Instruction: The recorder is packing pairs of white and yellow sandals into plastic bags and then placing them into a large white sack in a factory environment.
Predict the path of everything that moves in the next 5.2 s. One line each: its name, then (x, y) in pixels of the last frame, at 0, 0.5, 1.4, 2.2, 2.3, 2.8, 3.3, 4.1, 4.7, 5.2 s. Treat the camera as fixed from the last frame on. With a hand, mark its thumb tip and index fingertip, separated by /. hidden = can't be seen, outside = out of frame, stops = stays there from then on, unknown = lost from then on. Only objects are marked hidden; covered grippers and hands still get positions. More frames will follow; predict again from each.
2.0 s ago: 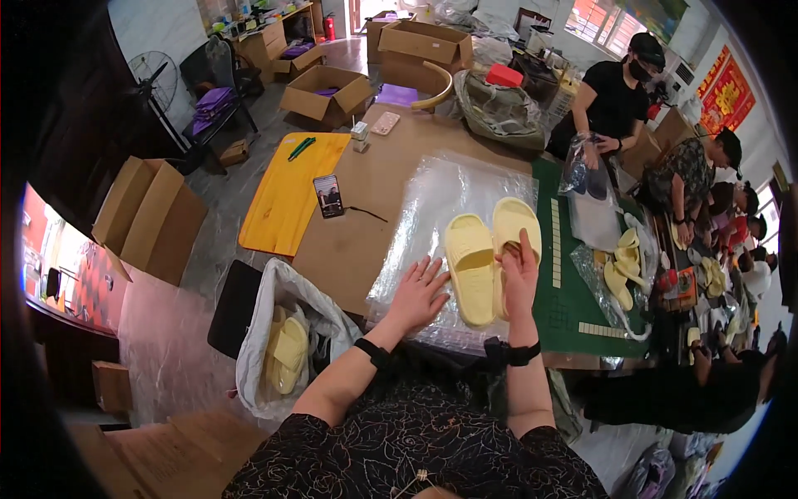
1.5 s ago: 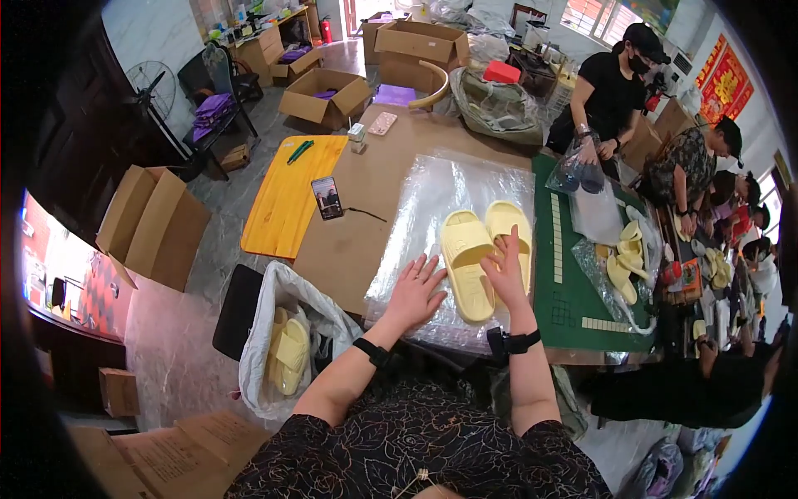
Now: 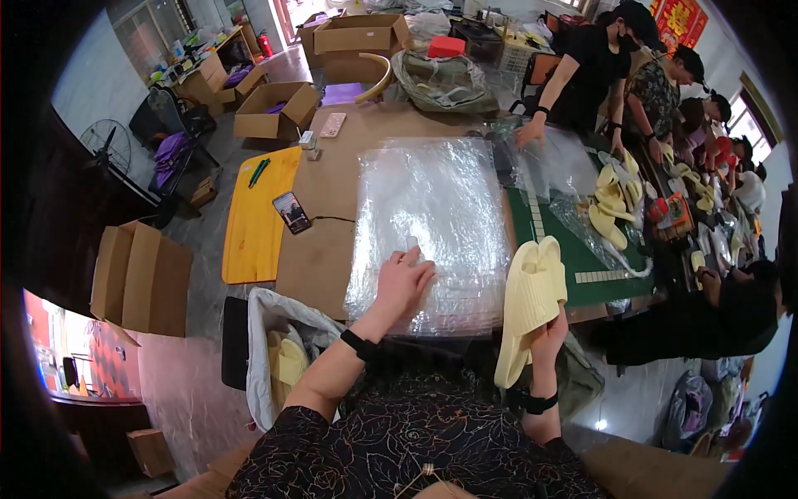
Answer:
pair of yellow sandals: (531, 303) (486, 308) (452, 278) (431, 238) (431, 238) (445, 226) (449, 224) (414, 263) (308, 368) (310, 355)
clear plastic bag: (430, 237) (426, 237) (431, 234) (430, 241) (431, 241) (440, 239) (441, 235) (416, 260) (315, 374) (313, 358)
left hand: (431, 276)/(431, 266) (422, 255)/(424, 258) (456, 295)/(472, 288) (415, 275)/(406, 259) (419, 268)/(406, 254) (455, 223)/(429, 223) (444, 216)/(436, 212) (408, 254)/(397, 260) (298, 376)/(293, 383) (296, 369)/(284, 369)
right hand: (541, 308)/(545, 292) (503, 325)/(503, 304) (457, 290)/(463, 278) (468, 311)/(492, 279) (484, 333)/(495, 310) (482, 274)/(482, 261) (479, 286)/(476, 280) (475, 243)/(476, 232) (458, 261)/(470, 235) (462, 260)/(473, 235)

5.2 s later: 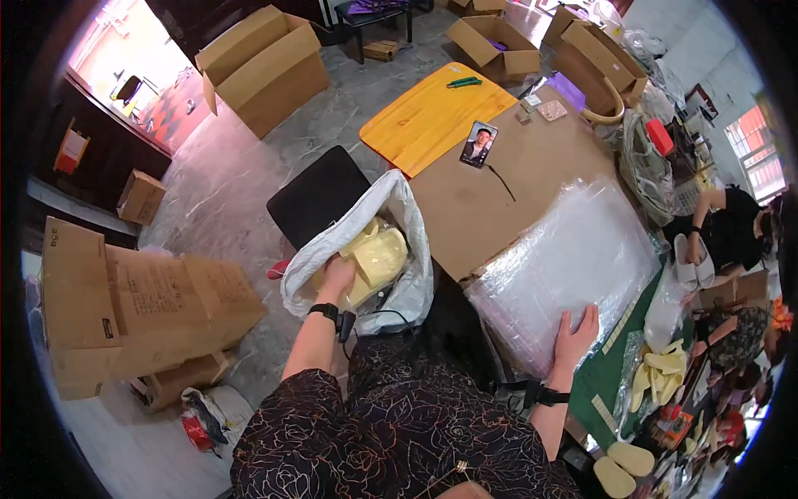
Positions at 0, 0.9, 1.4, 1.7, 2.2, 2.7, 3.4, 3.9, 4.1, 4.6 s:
pair of yellow sandals: (622, 468) (622, 468) (622, 468) (628, 394) (610, 387) (579, 387) (569, 380) (639, 368) (634, 314) (589, 274)
left hand: (349, 260)/(336, 250) (399, 273)/(392, 262) (534, 274)/(542, 236) (527, 251)/(532, 218) (498, 278)/(506, 254) (528, 252)/(536, 232) (528, 294)/(537, 265) (534, 296)/(541, 268) (535, 296)/(541, 267) (395, 277)/(399, 252)
right hand: (567, 314)/(590, 305) (565, 316)/(588, 308) (572, 352)/(589, 344) (592, 385)/(596, 386) (595, 398)/(610, 392) (571, 387)/(582, 381) (570, 386)/(574, 383) (643, 381)/(644, 382) (637, 336)/(647, 330) (575, 320)/(590, 310)

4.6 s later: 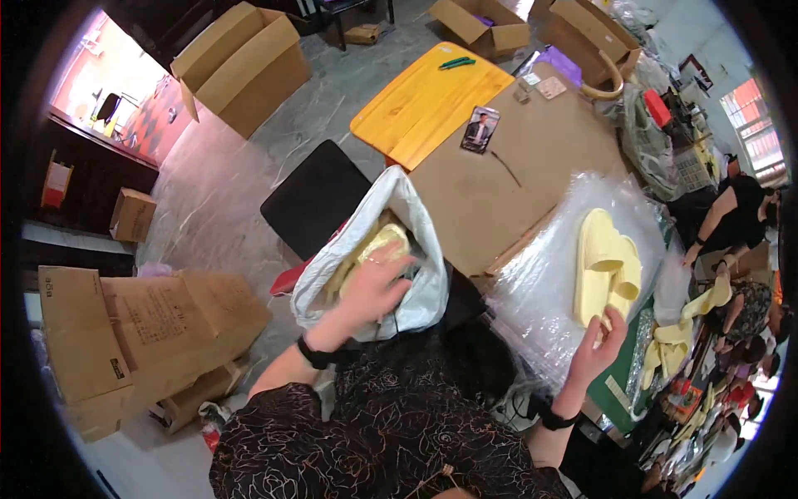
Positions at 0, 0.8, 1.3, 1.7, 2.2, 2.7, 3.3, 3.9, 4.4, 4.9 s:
pair of yellow sandals: (384, 247) (369, 261) (367, 275) (337, 343) hidden hidden hidden hidden hidden hidden
clear plastic bag: (387, 249) (371, 272) (364, 286) (331, 352) hidden hidden hidden hidden hidden hidden
large white woven sack: (374, 259) (366, 262) (356, 277) (343, 359) (381, 427) (379, 407) (355, 434) outside outside outside
left hand: (407, 284)/(409, 258) (322, 327)/(311, 310) (294, 333)/(295, 313) (278, 346)/(290, 337) (343, 412)/(369, 405) (354, 394)/(368, 391) (316, 454)/(327, 452) outside outside outside
right hand: (593, 316)/(608, 306) (402, 224)/(431, 204) (448, 245)/(441, 235) (430, 410)/(433, 392) (369, 434)/(375, 425) (360, 421)/(374, 416) (323, 424)/(335, 447) outside outside outside

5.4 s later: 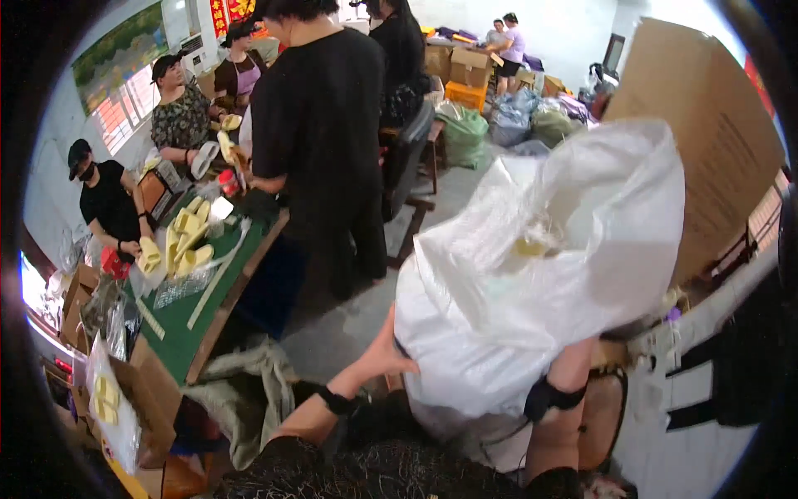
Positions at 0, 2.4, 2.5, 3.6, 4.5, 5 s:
large white woven sack: (530, 274) (496, 63) (496, 64) (482, 78) (460, 96) (463, 104)
left hand: (423, 373)/(401, 298) (517, 55)/(517, 54) (517, 54)/(518, 54) (453, 91)/(452, 96) (481, 105)/(482, 109) (487, 105)/(489, 108)
right hand: (567, 320)/(578, 303) (536, 108)/(539, 107) (534, 107)/(538, 106) (491, 67)/(492, 66) (452, 94)/(454, 96) (480, 83)/(473, 79)

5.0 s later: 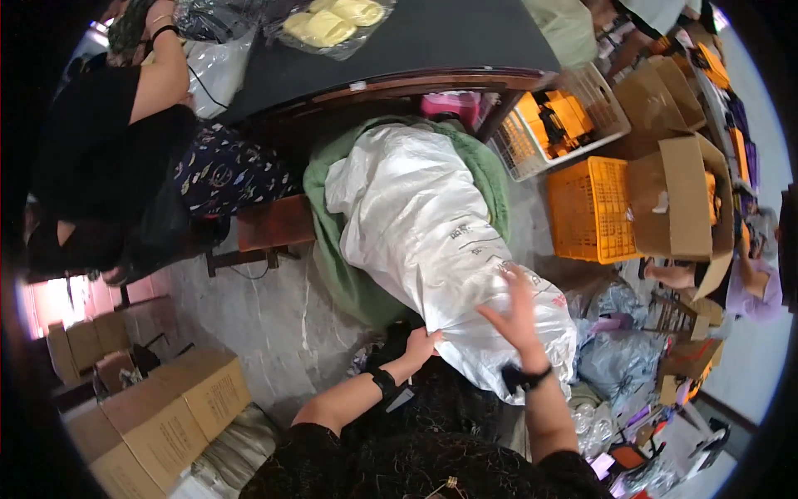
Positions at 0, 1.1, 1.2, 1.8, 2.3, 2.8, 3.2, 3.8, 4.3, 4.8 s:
large white woven sack: (443, 256) (462, 254) (476, 254) (554, 393) (502, 420) (429, 196) (412, 264) outside outside outside
large green woven sack: (393, 231) (378, 247) (382, 246) (371, 264) (460, 384) stops
left hand: (442, 331)/(443, 332) (386, 300)/(389, 297) (393, 305)/(396, 305) (424, 368)/(398, 336) (457, 332)/(432, 306) (111, 269)/(129, 250) (139, 290)/(166, 320) unknown
right hand: (479, 312)/(502, 276) (592, 360)/(606, 341) (627, 357)/(629, 337) (762, 343)/(735, 277) unknown

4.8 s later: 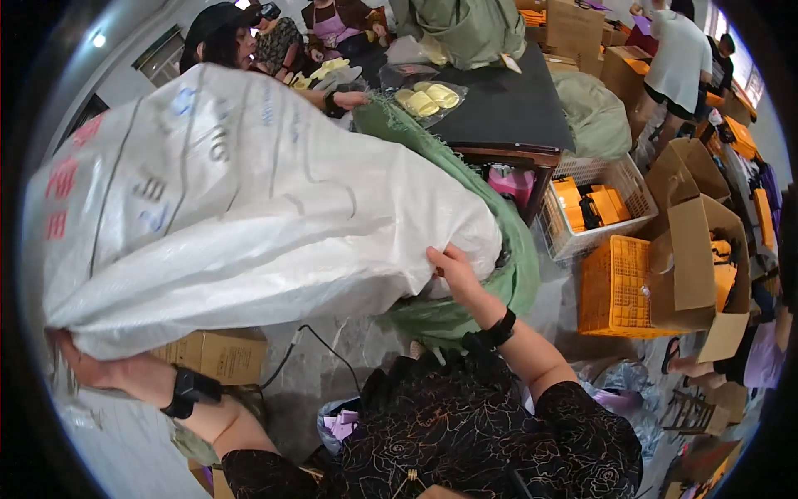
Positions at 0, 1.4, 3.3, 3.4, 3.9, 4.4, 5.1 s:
large white woven sack: (262, 212) (290, 228) (336, 184) (343, 178) (391, 157) (279, 286) (252, 350)
left hand: (60, 349)/(51, 313) (217, 247)/(198, 242) (362, 257)/(364, 227) (377, 258)/(380, 231) (444, 252)/(449, 234) (280, 339)/(266, 324) (169, 416)/(165, 410)
right hand: (426, 248)/(422, 251) (421, 245)/(453, 223) (276, 201)/(265, 170) (280, 209)/(267, 178) (326, 250)/(305, 220) (269, 338)/(245, 318) (350, 257)/(354, 256)

